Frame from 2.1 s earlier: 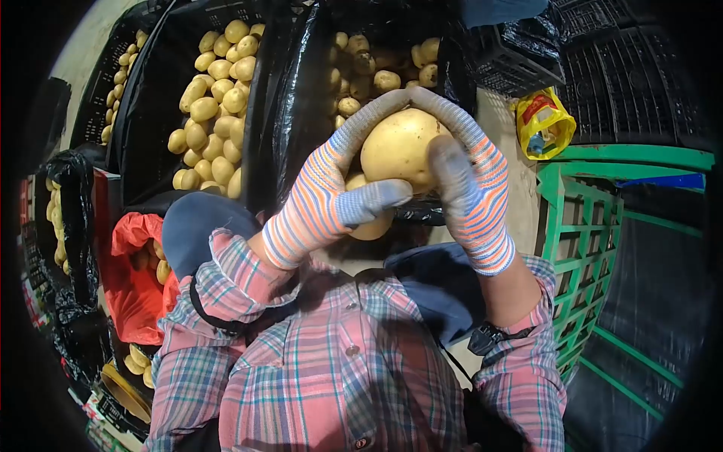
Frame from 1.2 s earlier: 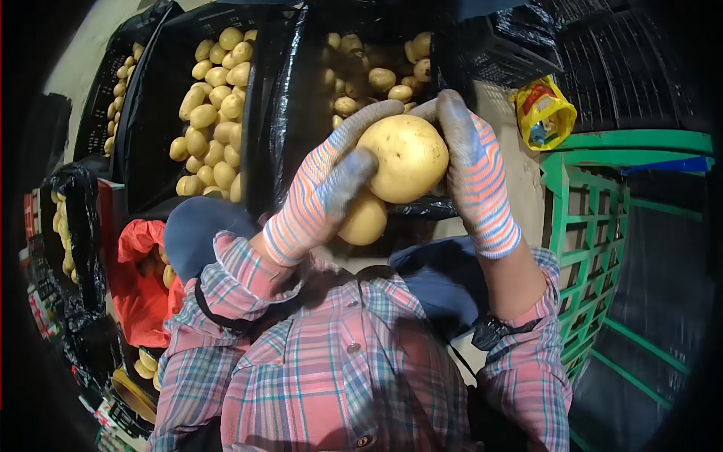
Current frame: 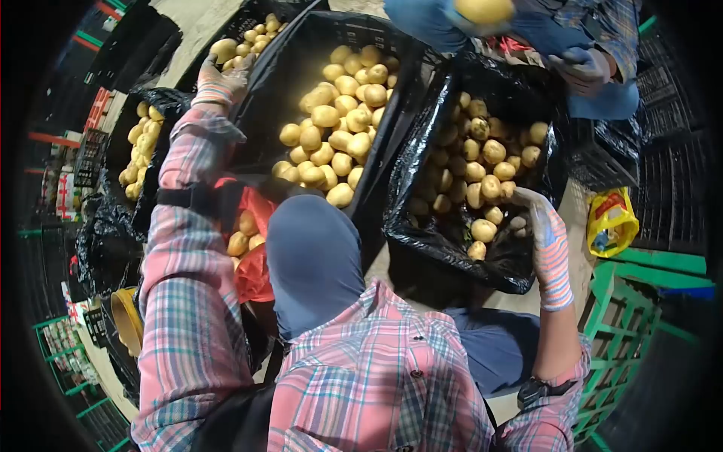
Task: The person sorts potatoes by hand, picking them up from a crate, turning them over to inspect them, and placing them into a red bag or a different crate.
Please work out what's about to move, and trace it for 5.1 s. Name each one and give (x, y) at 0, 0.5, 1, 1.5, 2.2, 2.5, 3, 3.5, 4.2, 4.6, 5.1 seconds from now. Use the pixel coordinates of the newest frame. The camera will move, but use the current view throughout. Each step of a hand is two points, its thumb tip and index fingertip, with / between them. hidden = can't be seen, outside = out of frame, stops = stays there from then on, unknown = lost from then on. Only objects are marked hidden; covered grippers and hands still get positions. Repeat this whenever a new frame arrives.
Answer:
yellow potato with dark blemishes: (483, 231) (494, 215) (503, 220) (526, 232) (524, 233) (519, 232) (506, 213) (501, 246) (183, 186) (141, 126) hidden
left hand: (221, 46)/(237, 45) (414, 96)/(442, 99) (486, 157)/(492, 162) (524, 214)/(526, 199) (528, 273)/(529, 187) (525, 274)/(526, 192) (496, 173)/(521, 188) (499, 200)/(526, 235) (151, 187)/(179, 165) (130, 132)/(136, 119) (394, 64)/(438, 61)
right hand: (534, 203)/(518, 194) (476, 233)/(476, 221) (473, 226)/(479, 213) (516, 267)/(543, 192) (551, 216)/(538, 211) (556, 210)/(538, 209) (541, 218)/(533, 193) (541, 202)/(511, 206) (508, 223)/(490, 223) (497, 223)/(483, 228) (482, 200)/(482, 199)

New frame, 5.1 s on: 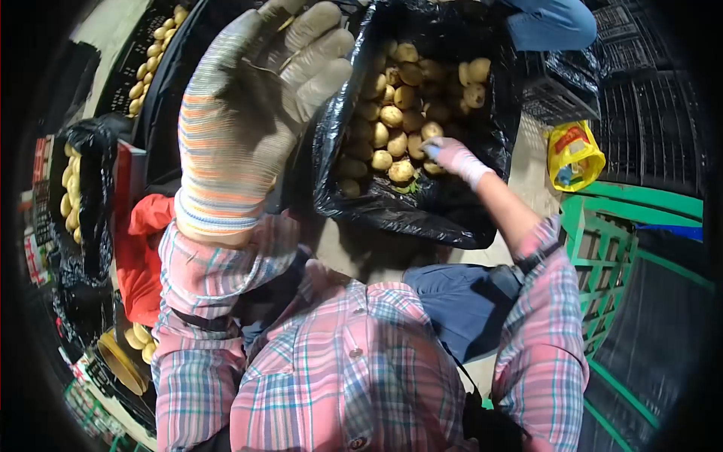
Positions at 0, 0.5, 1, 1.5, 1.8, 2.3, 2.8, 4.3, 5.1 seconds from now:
round yellow potato: hidden hidden hidden (434, 157) (398, 153) (408, 208) (388, 150) (379, 159) (408, 236)
rough scuffed potato: (401, 171) (396, 178) (422, 177) (496, 177) (509, 179) (452, 157) (407, 84) (386, 97) (428, 185)
left hand: (236, 27)/(306, 2) (269, 39)/(313, 22) (388, 80)/(412, 88) (455, 197)/(458, 115) (379, 94)/(412, 102) (431, 142)/(450, 159) (369, 65)/(401, 96) (359, 88)/(383, 76) (448, 181)/(450, 150)
right hand: (422, 151)/(422, 149) (398, 191)/(395, 167) (386, 191)/(387, 171) (547, 133)/(463, 139) (560, 151)/(487, 136) (450, 194)/(464, 115) (360, 170)/(365, 153) (406, 162)/(406, 130) (522, 156)/(488, 135)

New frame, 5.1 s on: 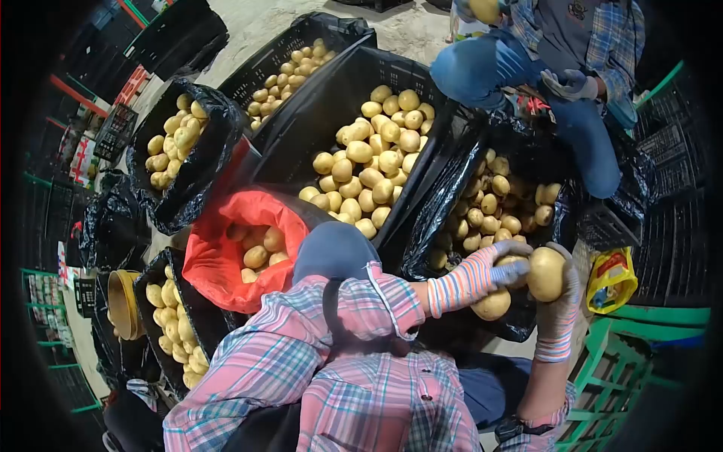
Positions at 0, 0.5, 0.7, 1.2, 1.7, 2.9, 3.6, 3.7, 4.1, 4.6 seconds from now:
round yellow potato: (490, 301) (194, 136) hidden hidden hidden hidden hidden hidden hidden hidden
rough scuffed potato: (512, 270) (199, 119) hidden hidden hidden hidden hidden hidden hidden hidden
large oval yellow potato: (547, 273) (546, 280) (538, 277) (553, 281) (547, 283) (531, 292) (523, 299) (521, 302) (522, 284) (521, 280)
left hand: (529, 267)/(529, 251) (177, 128)/(191, 112) (196, 105)/(223, 94) (550, 298)/(557, 251) (541, 318)/(552, 253) (524, 254)/(531, 264) (528, 259)/(539, 284) (527, 267)/(538, 291) (512, 239)/(531, 258) (515, 241)/(534, 258)
right hand: (572, 262)/(553, 246) (579, 271)/(546, 260) (569, 284)/(539, 258) (579, 278)/(569, 245) (574, 261)/(558, 256) (533, 285)/(538, 268) (555, 271)/(532, 273) (551, 271)/(534, 271) (515, 313)/(561, 244) (534, 299)/(550, 278)

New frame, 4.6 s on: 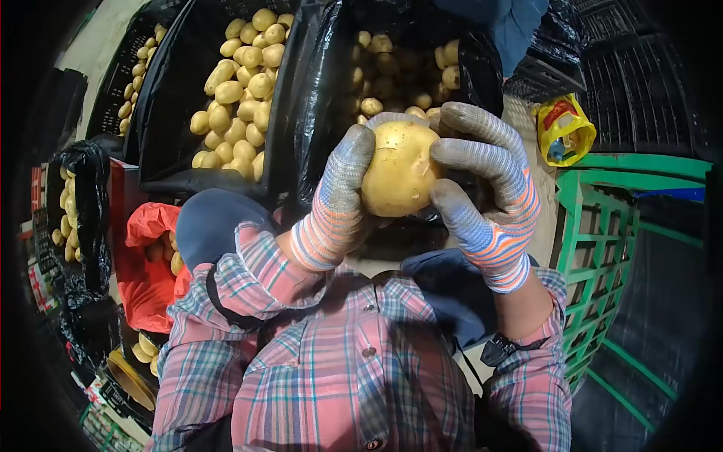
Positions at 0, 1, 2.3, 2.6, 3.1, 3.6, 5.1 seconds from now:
large oval yellow potato: (399, 168) (411, 174) (412, 180) (412, 192) (436, 207) (423, 198) (413, 201)
left hand: (348, 113)/(420, 126) (362, 117)/(417, 132) (391, 128)/(428, 152) (396, 143)/(415, 141) (428, 173)/(453, 161) (404, 134)/(438, 142) (397, 133)/(448, 154)
right hand: (435, 192)/(448, 148) (455, 148)/(465, 133) (430, 130)/(405, 120) (402, 142)/(401, 113) (423, 127)/(418, 113) (461, 128)/(429, 145) (443, 135)/(426, 143)

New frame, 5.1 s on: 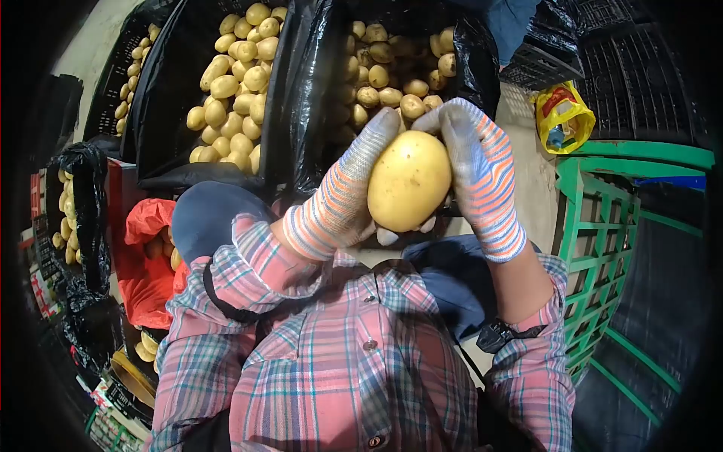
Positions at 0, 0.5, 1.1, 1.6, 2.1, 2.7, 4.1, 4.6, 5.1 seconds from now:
large oval yellow potato: (409, 181) (398, 165) (376, 147) (391, 160) (404, 148) (407, 167) (275, 98) hidden hidden
left hand: (390, 111)/(444, 134) (359, 101)/(396, 110) (341, 99)/(385, 101) (351, 107)/(406, 114) (367, 102)/(411, 126) (366, 106)/(427, 150) (240, 70)/(287, 59) (281, 67)/(312, 72) (319, 81)/(356, 90)
right hand: (437, 112)/(421, 123) (402, 138)/(411, 104) (371, 204)/(379, 170) (392, 150)/(404, 91) (374, 177)/(423, 108) (457, 103)/(427, 107) (469, 82)/(449, 83) (408, 112)/(425, 96) (401, 115)/(421, 97)

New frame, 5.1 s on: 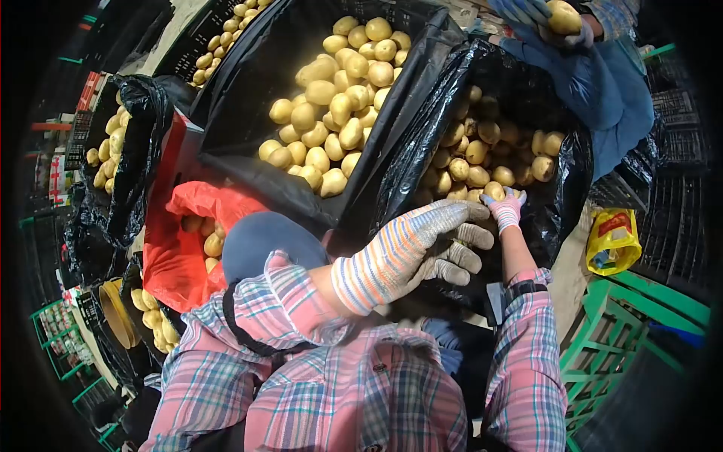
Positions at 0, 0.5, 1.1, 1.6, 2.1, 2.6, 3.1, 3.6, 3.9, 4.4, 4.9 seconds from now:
brownish blemished potato: (494, 193) (523, 251) (468, 341) (480, 373) (481, 360) (292, 235) hidden hidden hidden hidden hidden
large smooth yellow potato: hidden (579, 257) (541, 322) (536, 339) (538, 329) (558, 294) (523, 315) (555, 323) (551, 327) (531, 334) (525, 345)
left hand: (463, 205)/(484, 217) (498, 279)/(486, 205) (512, 298)/(518, 286) (517, 384)/(541, 281) (515, 374)/(546, 273) (262, 228)/(326, 195) (121, 127)/(150, 109) (533, 376)/(564, 263) (532, 371)/(551, 263) (525, 356)/(535, 274) (523, 375)/(541, 292)
right hand: (481, 199)/(504, 187) (620, 275)/(548, 220) (528, 363)/(569, 277) (581, 332)/(558, 279) (542, 351)/(566, 281) (598, 304)/(569, 265) (567, 342)/(544, 269) (518, 358)/(595, 278) (550, 352)/(584, 284) (592, 320)/(556, 295) (577, 272)/(549, 256)

